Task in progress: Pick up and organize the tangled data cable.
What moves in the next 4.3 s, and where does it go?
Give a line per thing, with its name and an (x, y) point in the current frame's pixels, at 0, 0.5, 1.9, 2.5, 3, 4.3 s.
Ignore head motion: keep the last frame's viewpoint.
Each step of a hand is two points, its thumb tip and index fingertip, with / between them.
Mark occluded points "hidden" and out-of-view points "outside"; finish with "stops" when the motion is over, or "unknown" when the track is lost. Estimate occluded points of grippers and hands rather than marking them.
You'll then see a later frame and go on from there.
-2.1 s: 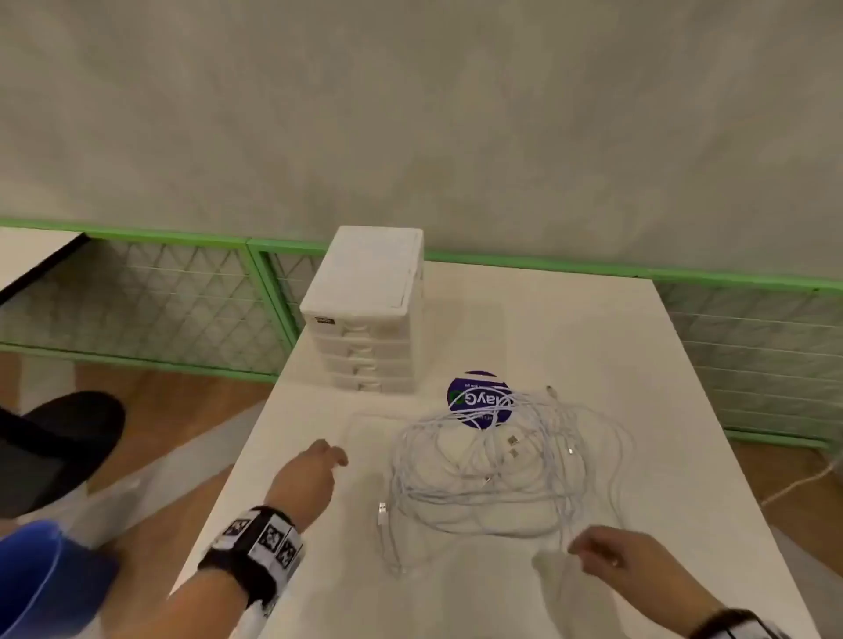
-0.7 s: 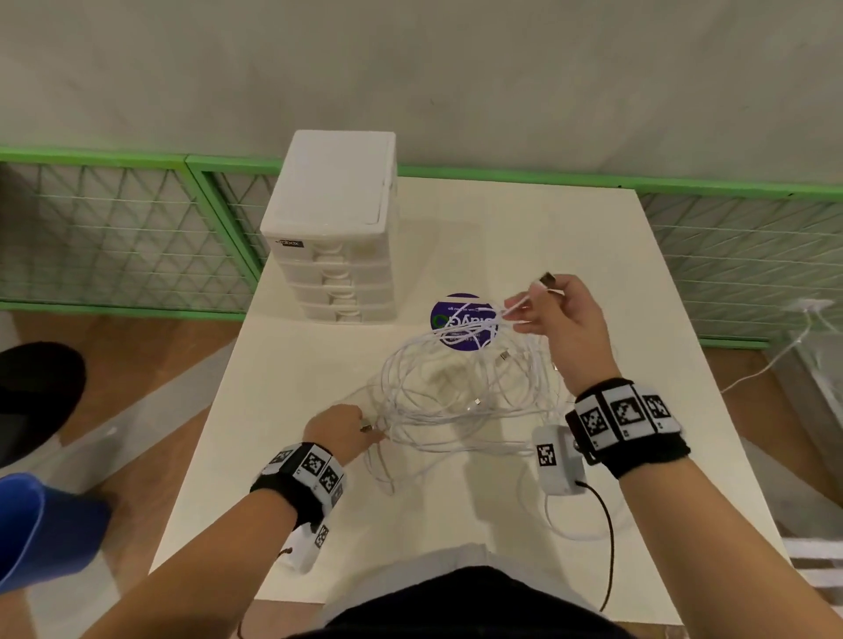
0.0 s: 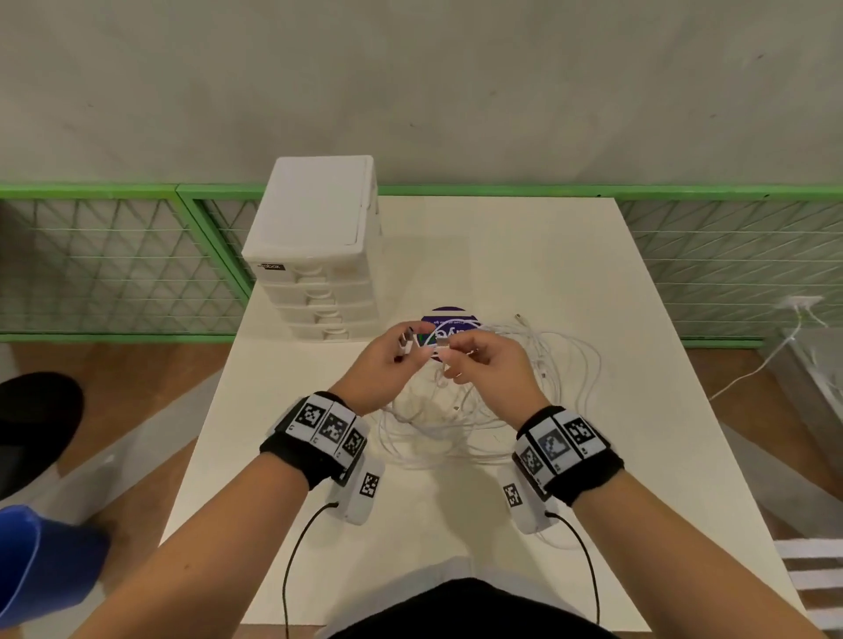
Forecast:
tangled white data cables: (468, 402) (464, 402) (462, 379) (471, 357) (462, 388) (494, 409)
left hand: (430, 344)/(434, 327) (433, 309)/(432, 329) (442, 263)/(455, 263) (408, 213)/(419, 237) (439, 238)/(450, 259) (465, 306)/(457, 350)
right hand: (442, 354)/(440, 347) (506, 357)/(493, 353) (446, 281)/(448, 276) (419, 397)/(427, 412) (434, 330)/(435, 279) (441, 334)/(433, 352)

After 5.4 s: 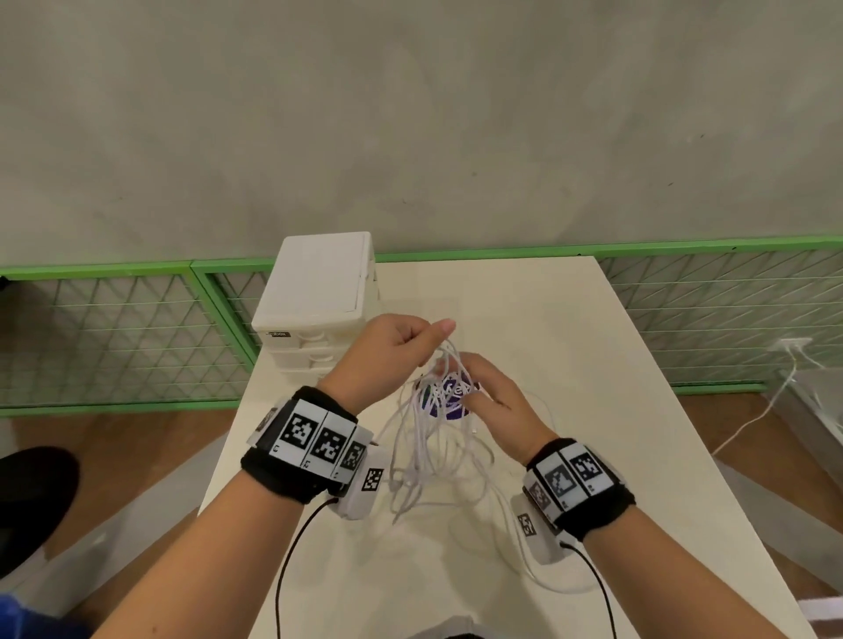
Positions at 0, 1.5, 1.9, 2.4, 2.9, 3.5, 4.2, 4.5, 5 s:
tangled white data cables: (439, 435) (484, 429) (449, 422) (465, 412) (472, 437) (471, 422) (482, 427) (474, 408) (463, 389)
left hand: (451, 317)/(415, 359) (331, 247)/(324, 302) (440, 277)/(415, 324) (393, 263)/(379, 314) (456, 339)/(426, 373) (393, 200)/(442, 208) (465, 355)/(414, 359) (435, 311)/(385, 324) (438, 303)/(403, 335)
right hand: (461, 395)/(435, 367) (562, 411)/(562, 432) (438, 353)/(433, 351) (466, 423)/(477, 370) (455, 320)/(455, 312) (429, 384)/(423, 399) (456, 360)/(459, 358) (467, 366)/(470, 365) (474, 296)/(470, 308)

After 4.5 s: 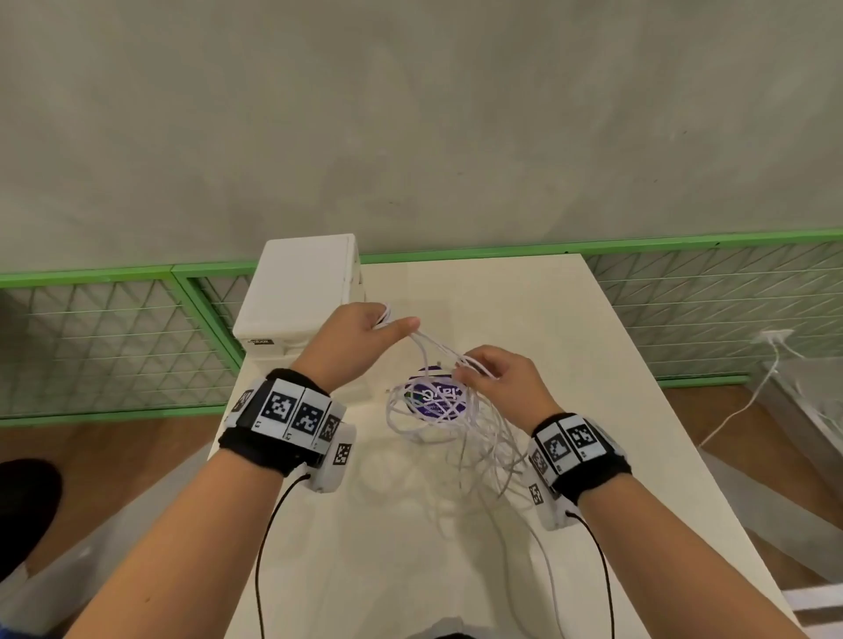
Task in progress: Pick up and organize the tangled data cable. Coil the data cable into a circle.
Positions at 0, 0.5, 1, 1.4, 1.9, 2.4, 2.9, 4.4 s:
tangled white data cables: (461, 415) (449, 397) (437, 390) (427, 400) (446, 385) (432, 405) (444, 410) (466, 389)
left hand: (419, 317)/(368, 332) (422, 309)/(387, 342) (379, 285)/(349, 327) (412, 290)/(372, 326) (364, 278)/(337, 320) (400, 293)/(367, 329) (391, 300)/(354, 342) (372, 278)/(330, 320)
right hand: (454, 371)/(457, 370) (459, 301)/(455, 313) (522, 332)/(524, 325) (449, 380)/(439, 369) (532, 359)/(525, 360) (453, 384)/(439, 379) (457, 391)/(449, 386) (485, 449)/(491, 387)

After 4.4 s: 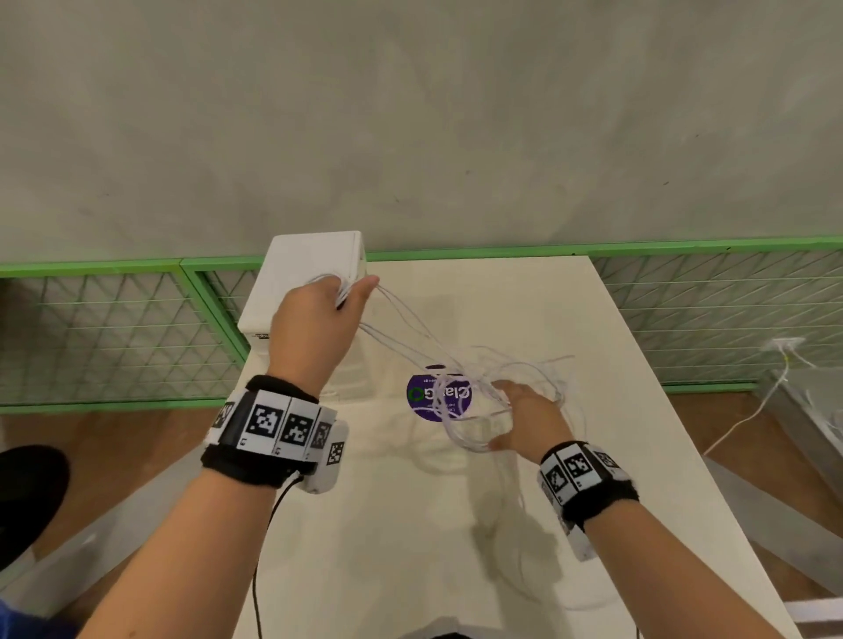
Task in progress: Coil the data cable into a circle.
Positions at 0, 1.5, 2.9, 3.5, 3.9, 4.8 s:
tangled white data cables: (468, 389) (447, 384) (467, 382) (454, 389) (469, 379) (457, 374)
left hand: (376, 275)/(333, 316) (403, 270)/(388, 332) (423, 304)/(400, 328) (448, 300)/(419, 334) (372, 247)/(357, 286) (407, 243)/(388, 293)
right hand: (485, 449)/(494, 387) (470, 360)/(467, 381) (482, 388)/(491, 355) (456, 361)/(463, 342) (489, 439)/(505, 407) (459, 391)/(463, 392)

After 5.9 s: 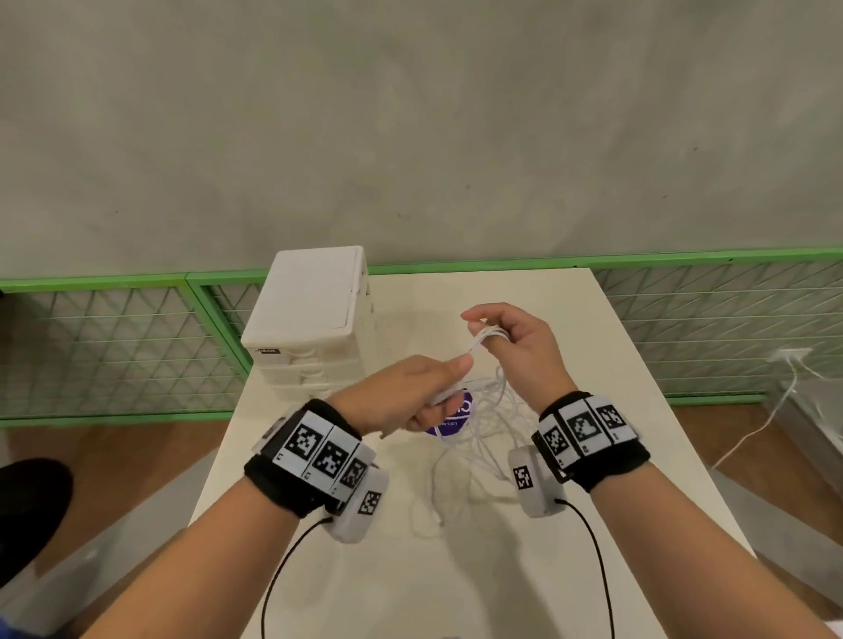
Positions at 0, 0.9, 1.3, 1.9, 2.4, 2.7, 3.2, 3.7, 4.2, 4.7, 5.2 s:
tangled white data cables: (474, 415) (442, 439) (462, 433) (432, 402) (438, 387) (452, 390) (438, 377) (442, 400) (437, 394) (434, 403) (419, 413)
left hand: (473, 352)/(450, 407) (436, 354)/(415, 387) (448, 371)/(418, 387) (409, 330)/(390, 359) (422, 312)/(413, 341) (399, 321)/(390, 351) (345, 296)/(352, 327) (428, 335)/(421, 364) (436, 376)/(401, 397) (398, 389)/(378, 401) (426, 403)/(396, 408)
right hand: (474, 325)/(464, 320) (435, 397)/(422, 393) (441, 382)/(444, 377) (437, 414)/(454, 430) (444, 419)/(444, 401) (497, 423)/(488, 402) (535, 433)/(543, 410) (478, 452)/(463, 414) (442, 448)/(450, 414) (491, 393)/(488, 385) (506, 372)/(504, 371)

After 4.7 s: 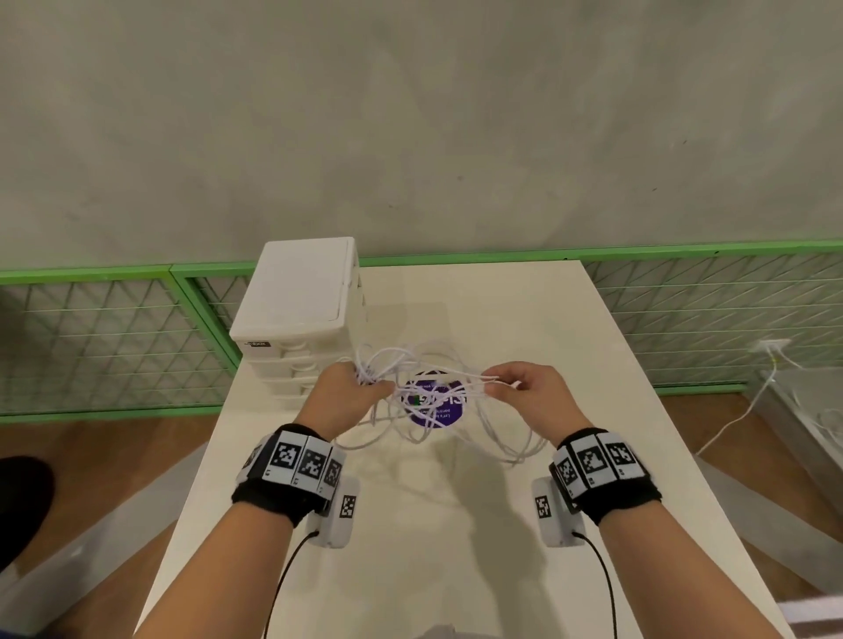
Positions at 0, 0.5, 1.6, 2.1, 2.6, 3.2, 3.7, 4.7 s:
tangled white data cables: (428, 395) (413, 405) (427, 395) (456, 393) (456, 402) (450, 389) (468, 390) (453, 413)
left hand: (392, 382)/(372, 394) (421, 396)/(390, 401) (416, 312)/(410, 342) (418, 349)/(409, 372) (418, 326)/(413, 359) (417, 305)/(383, 340) (448, 350)/(417, 369) (434, 342)/(400, 369)
right hand: (485, 385)/(482, 377) (500, 364)/(498, 363) (422, 358)/(422, 344) (472, 344)/(486, 345) (450, 347)/(448, 343) (453, 369)/(476, 387) (470, 333)/(460, 329) (503, 334)/(493, 319)

